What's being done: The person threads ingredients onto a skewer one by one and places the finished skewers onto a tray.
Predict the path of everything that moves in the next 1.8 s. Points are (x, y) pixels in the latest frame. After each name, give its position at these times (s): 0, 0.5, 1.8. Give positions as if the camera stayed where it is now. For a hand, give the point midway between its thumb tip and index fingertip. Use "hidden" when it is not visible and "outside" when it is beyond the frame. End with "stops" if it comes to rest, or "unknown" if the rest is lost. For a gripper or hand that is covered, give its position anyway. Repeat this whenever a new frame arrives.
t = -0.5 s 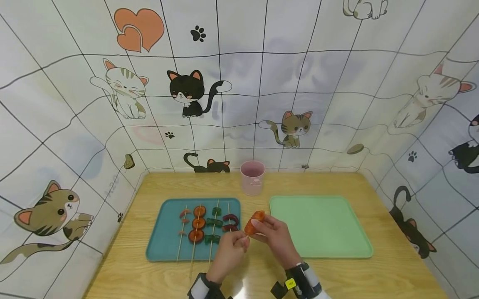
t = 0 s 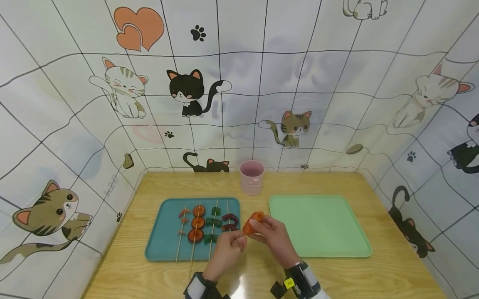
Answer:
orange toy chicken wing: (253, 223) (236, 215) (170, 222)
thin wooden skewer: (245, 237) (230, 229) (166, 233)
left hand: (246, 245) (233, 234) (168, 238)
right hand: (253, 218) (250, 216) (242, 227)

